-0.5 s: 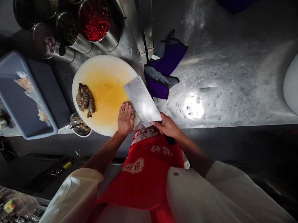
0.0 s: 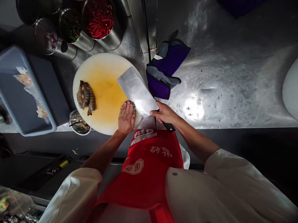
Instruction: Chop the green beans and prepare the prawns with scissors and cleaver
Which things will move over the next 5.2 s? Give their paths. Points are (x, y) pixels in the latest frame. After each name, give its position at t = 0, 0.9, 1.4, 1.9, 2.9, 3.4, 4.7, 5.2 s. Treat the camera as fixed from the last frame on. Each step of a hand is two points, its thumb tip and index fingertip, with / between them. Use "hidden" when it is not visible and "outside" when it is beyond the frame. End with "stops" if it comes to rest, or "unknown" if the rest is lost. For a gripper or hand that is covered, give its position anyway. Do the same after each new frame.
steel cleaver with black handle: (138, 93) (138, 100) (136, 98) (129, 94) (139, 88) (138, 90) (144, 96) (147, 99)
raw striped prawn: (132, 107) (128, 109) (129, 110) (130, 111) (105, 116) hidden hidden hidden
raw striped prawn: (91, 98) (91, 98) (91, 98) (91, 98) hidden hidden (131, 107) (133, 106)
left hand: (133, 115)/(132, 104) (134, 117)/(126, 106) (138, 118)/(129, 106) (139, 119)/(129, 107) (110, 124)/(109, 120) (79, 117)/(80, 115) (132, 110)/(129, 103) (133, 112)/(135, 104)
right hand: (151, 114)/(155, 112) (147, 120)/(150, 118) (147, 119)/(151, 117) (142, 111)/(145, 109) (145, 104)/(153, 105) (140, 106)/(149, 109) (148, 115)/(155, 114) (151, 119)/(159, 118)

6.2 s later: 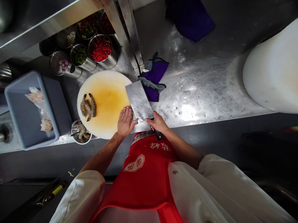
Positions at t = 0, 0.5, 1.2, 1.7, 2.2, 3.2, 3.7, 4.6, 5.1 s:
steel cleaver with black handle: (139, 101) (139, 100) (142, 106) (145, 109) (139, 102) (131, 94) (137, 104) (133, 104) (128, 101)
right hand: (145, 120)/(151, 118) (145, 119)/(150, 118) (152, 123)/(155, 121) (156, 123)/(159, 121) (151, 115)/(154, 112) (138, 109)/(141, 107) (148, 118)/(153, 115) (147, 115)/(152, 112) (140, 113)/(144, 111)

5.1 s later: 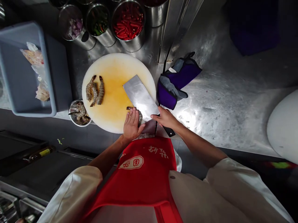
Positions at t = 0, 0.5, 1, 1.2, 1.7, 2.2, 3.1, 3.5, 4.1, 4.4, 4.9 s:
steel cleaver with black handle: (141, 99) (135, 92) (149, 93) (148, 99) (149, 103) (153, 108) (154, 104) (152, 103) (153, 103) stops
raw striped prawn: (139, 114) (138, 114) (130, 112) (91, 117) hidden hidden hidden hidden hidden hidden hidden
raw striped prawn: (101, 91) (101, 91) (101, 91) (101, 91) (101, 91) (135, 103) (138, 110) stops
left hand: (144, 125)/(138, 110) (143, 124)/(139, 110) (125, 121)/(126, 117) (90, 123)/(90, 119) (96, 102)/(99, 98) (132, 110)/(134, 94) (138, 114)/(139, 106) (139, 115)/(141, 109) (138, 118)/(142, 109) stops
right hand: (151, 116)/(156, 115) (145, 111)/(150, 108) (150, 111)/(158, 111) (149, 117)/(158, 117) (145, 121)/(152, 123) (147, 125)/(153, 127) (154, 124)/(160, 124) (153, 123)/(159, 124) (153, 123)/(158, 123) stops

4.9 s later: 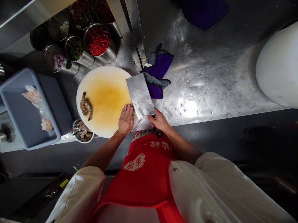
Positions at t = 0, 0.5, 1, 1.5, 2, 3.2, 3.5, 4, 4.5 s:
steel cleaver with black handle: (141, 97) (140, 96) (140, 96) (144, 106) (144, 108) (146, 105) (145, 103) (136, 96) (130, 94)
right hand: (147, 116)/(150, 115) (146, 116)/(151, 115) (147, 117)/(152, 117) (151, 124)/(156, 124) (154, 127)/(158, 127) (158, 118)/(162, 116) (158, 114)/(161, 111) (154, 107)/(156, 103) (146, 103)/(150, 99)

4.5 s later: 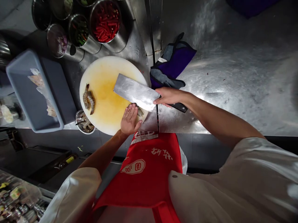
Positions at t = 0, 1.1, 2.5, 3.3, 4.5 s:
steel cleaver with black handle: (136, 93) (130, 93) (145, 103) (147, 104) (147, 107)
right hand: (153, 106)/(158, 101) (147, 104)/(152, 98) (153, 123)/(159, 123) (156, 121)/(162, 119) (157, 123)/(163, 123)

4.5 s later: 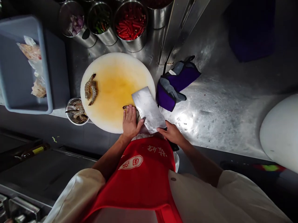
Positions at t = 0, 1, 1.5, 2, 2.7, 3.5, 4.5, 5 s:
steel cleaver with black handle: (149, 110) (134, 97) (144, 90) (147, 94) (151, 101) (149, 99) (150, 104) (149, 103)
raw striped prawn: (136, 112) (137, 112) (134, 109) (85, 116) hidden hidden hidden hidden
raw striped prawn: (94, 92) (94, 92) (94, 92) (94, 92) (91, 82) (115, 98) (134, 107) (136, 109)
left hand: (142, 119)/(134, 107) (143, 121)/(135, 107) (137, 118)/(137, 111) (84, 121)/(85, 118) (94, 92)/(100, 91) (120, 108)/(121, 105) (133, 113)/(135, 108) (134, 118)/(137, 107)
right hand: (155, 128)/(161, 128) (146, 111)/(150, 109) (149, 109)/(156, 110) unknown

